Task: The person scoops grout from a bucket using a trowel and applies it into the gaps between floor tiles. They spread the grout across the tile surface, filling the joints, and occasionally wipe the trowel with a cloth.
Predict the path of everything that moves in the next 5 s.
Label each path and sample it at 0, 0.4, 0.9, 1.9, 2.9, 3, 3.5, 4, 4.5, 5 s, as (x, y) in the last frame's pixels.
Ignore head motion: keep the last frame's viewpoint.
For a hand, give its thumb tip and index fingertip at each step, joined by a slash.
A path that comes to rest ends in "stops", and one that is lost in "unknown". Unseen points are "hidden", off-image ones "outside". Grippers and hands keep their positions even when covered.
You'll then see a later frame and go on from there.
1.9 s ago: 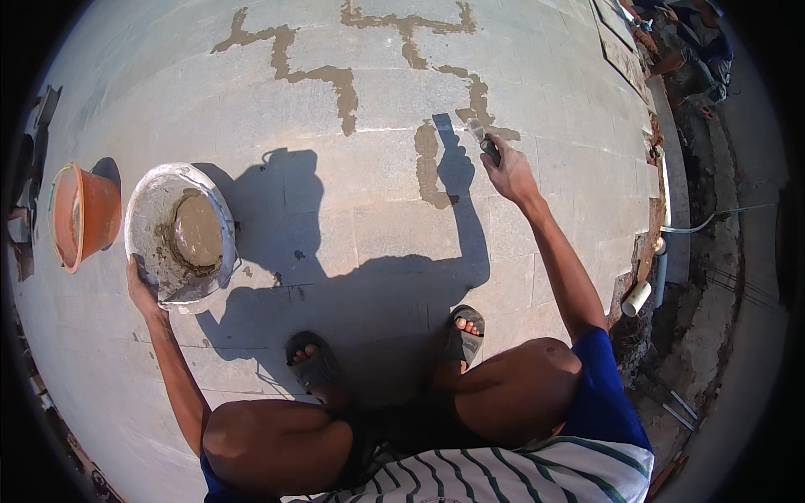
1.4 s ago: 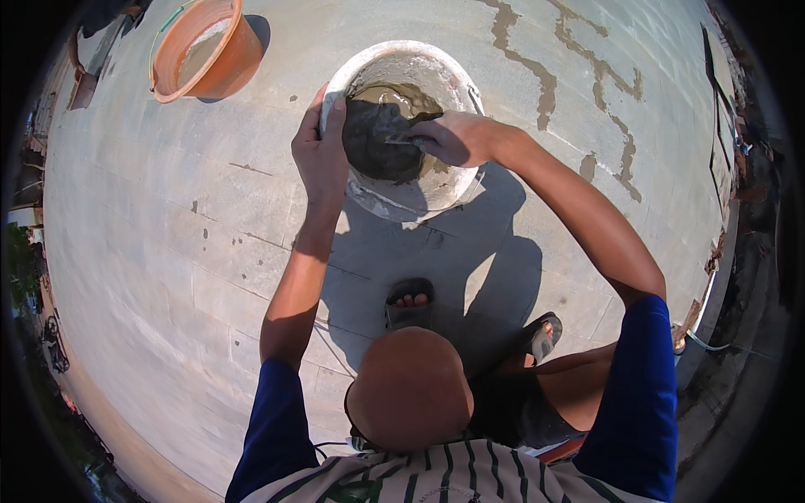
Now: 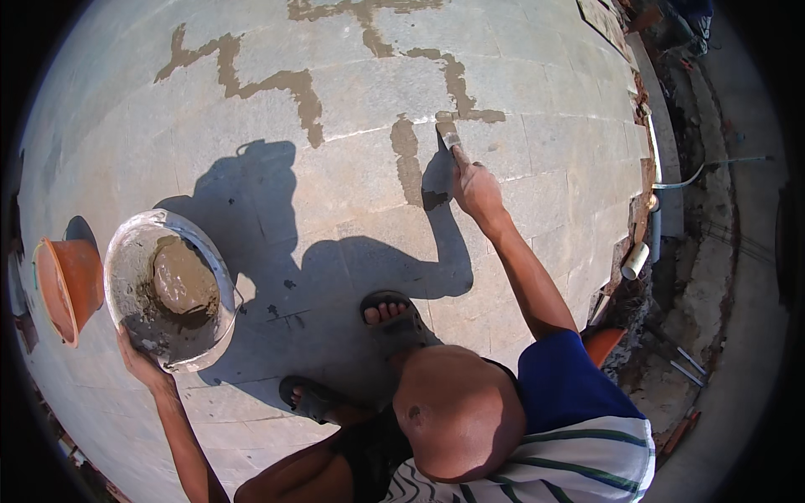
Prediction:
white grout bucket: (170, 290) (171, 289) (176, 284) (172, 284) (173, 286) (175, 283) (173, 284) (177, 281) (183, 285) (201, 269)
small green-handled trowel: (454, 146) (469, 122) (442, 137) (458, 106) (427, 134) (425, 141) (446, 128) (252, 234) (203, 292) (280, 260)
left hand: (119, 329)/(123, 318) (122, 329)/(127, 318) (125, 328)/(130, 315) (125, 325)/(132, 312) (125, 327)/(131, 315) (126, 326)/(132, 315) (126, 329)/(132, 316) (124, 330)/(123, 317) (127, 319)/(120, 303) (142, 301)/(137, 279)
right hand: (459, 165)/(459, 150) (471, 131)/(475, 140) (441, 150)/(440, 131) (465, 104)/(468, 101) (446, 159)/(437, 128) (436, 166)/(432, 137) (445, 136)/(451, 131) (280, 251)/(264, 221) (233, 311)/(219, 291) (251, 288)/(247, 283)

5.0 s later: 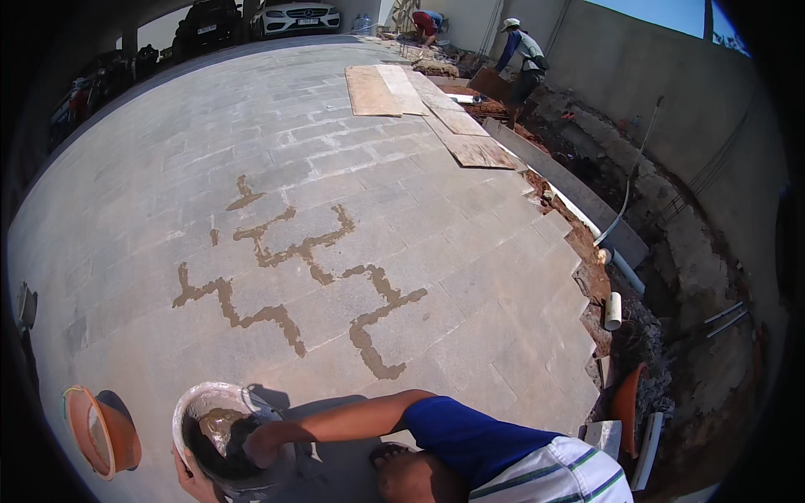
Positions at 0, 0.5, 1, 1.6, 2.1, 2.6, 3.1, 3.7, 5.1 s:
white grout bucket: (230, 439) (214, 446) (214, 447) (203, 454) stops
small green-handled trowel: (286, 428) (341, 398) (441, 376) (450, 360) (418, 379) (420, 364) (392, 401) (441, 373) (439, 361)
left hand: (185, 451)/(179, 439) (169, 459)/(163, 448) (168, 465)/(167, 459) (159, 474)/(157, 468) (158, 477)/(158, 472) stops
right hand: (272, 461)/(269, 459) (355, 397)/(339, 391) (446, 386)/(440, 373) (455, 379)/(452, 361) (438, 399)/(429, 385) (422, 383)/(424, 371) (407, 405)/(402, 396) (448, 383)/(441, 370) (433, 367)/(435, 370)

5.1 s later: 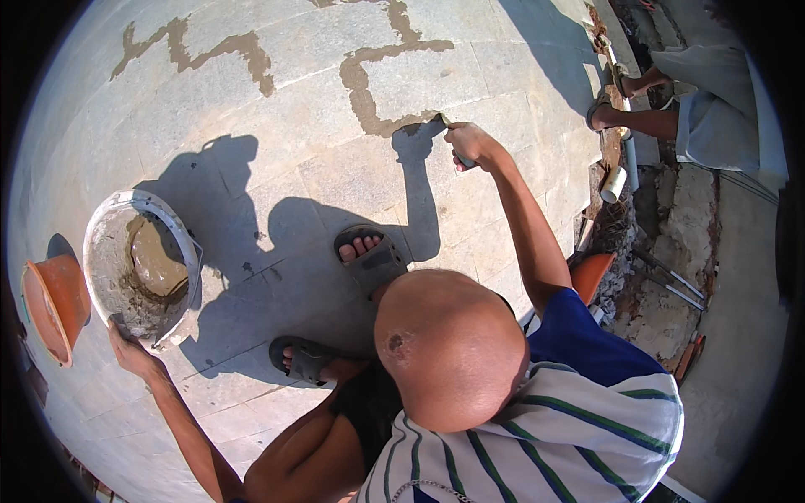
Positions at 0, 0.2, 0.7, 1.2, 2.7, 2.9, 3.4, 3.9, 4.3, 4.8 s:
small green-handled trowel: (453, 133) (435, 136) (434, 149) (455, 138) (461, 125) (455, 132) (460, 123) (440, 148) (466, 127) (476, 116)
right hand: (444, 139)/(444, 142) (426, 135)/(431, 148) (439, 160)/(431, 140) (465, 159)/(459, 135) (469, 148)/(465, 120) (459, 156)/(455, 127) (456, 138)/(455, 130) (444, 159)/(435, 141) (473, 150)/(470, 124) (471, 129)/(467, 127)

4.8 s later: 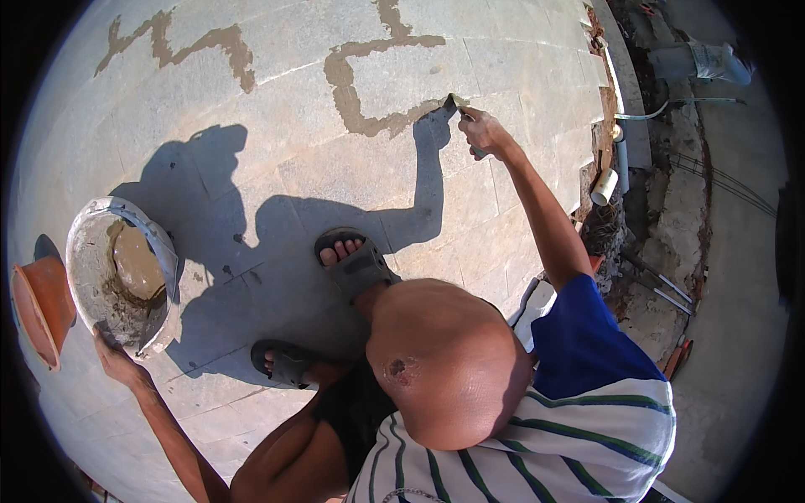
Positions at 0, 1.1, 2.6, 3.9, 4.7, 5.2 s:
small green-handled trowel: (465, 116) (475, 136) (482, 117) (462, 114) (496, 125) (465, 114)
right hand: (461, 129)/(456, 126) (483, 153)/(476, 129) (484, 123)/(480, 108) (463, 132)/(460, 136) (499, 134)/(494, 122) (464, 125)/(462, 119)

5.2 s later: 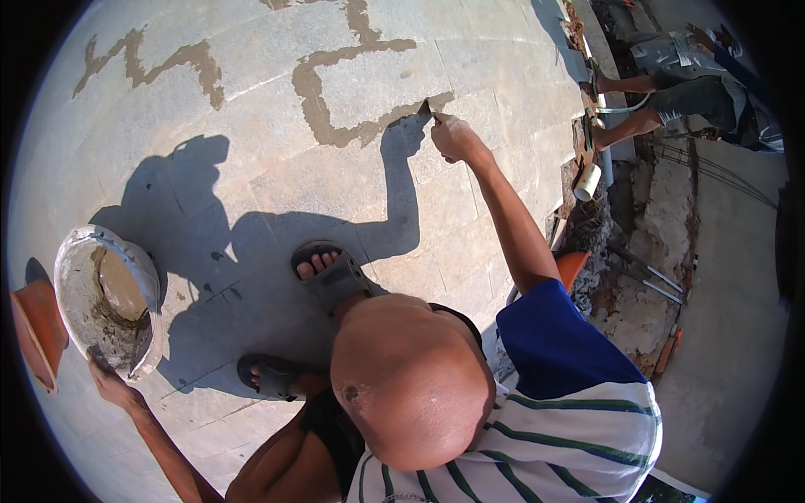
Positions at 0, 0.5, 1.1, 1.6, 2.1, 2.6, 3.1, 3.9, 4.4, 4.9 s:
white grout bucket: (109, 303) (111, 298) (113, 298) (116, 297) (116, 293) (116, 287) (112, 265) (116, 264) (112, 271) (110, 281)
small green-handled trowel: (436, 118) (446, 128) (384, 141) (319, 185) (351, 159) (163, 276) (286, 176) (447, 97) (432, 60) (446, 56)
left hand: (91, 361)/(88, 350) (90, 362)/(88, 350) (91, 361)/(91, 349) (94, 362)/(92, 350) (90, 356)/(89, 347) (87, 341)/(81, 332) (74, 288)/(69, 275) (68, 326)/(63, 315) (65, 334)/(62, 327) (71, 350)/(68, 342)
right hand: (436, 129)/(434, 124) (443, 129)/(439, 122) (375, 137)/(377, 146) (310, 190)/(312, 176) (347, 173)/(350, 167) (182, 275)/(169, 262) (172, 267)/(152, 280) (452, 113)/(451, 93) (420, 81)/(436, 63) (443, 73)/(445, 62)

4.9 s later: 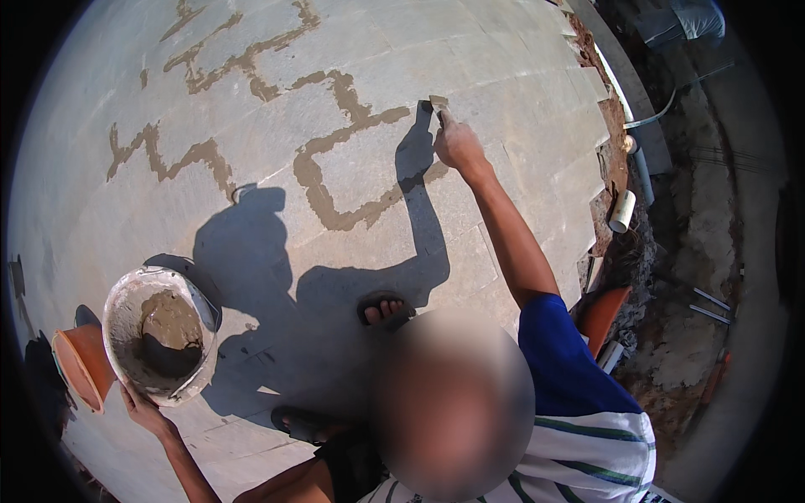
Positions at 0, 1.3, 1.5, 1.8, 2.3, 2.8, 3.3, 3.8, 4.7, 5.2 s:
small green-handled trowel: (443, 116) (452, 127) (448, 126) (443, 142) (442, 150) (443, 163) (458, 155) (446, 163) (454, 170) (469, 130)
right hand: (442, 135)/(445, 120) (444, 146)/(457, 130) (446, 138)/(449, 127) (439, 163)/(446, 146) (437, 168)/(452, 146) (441, 179)/(453, 158) (462, 180)/(474, 152) (435, 186)/(451, 164) (456, 198)/(463, 169) (484, 150)/(466, 125)

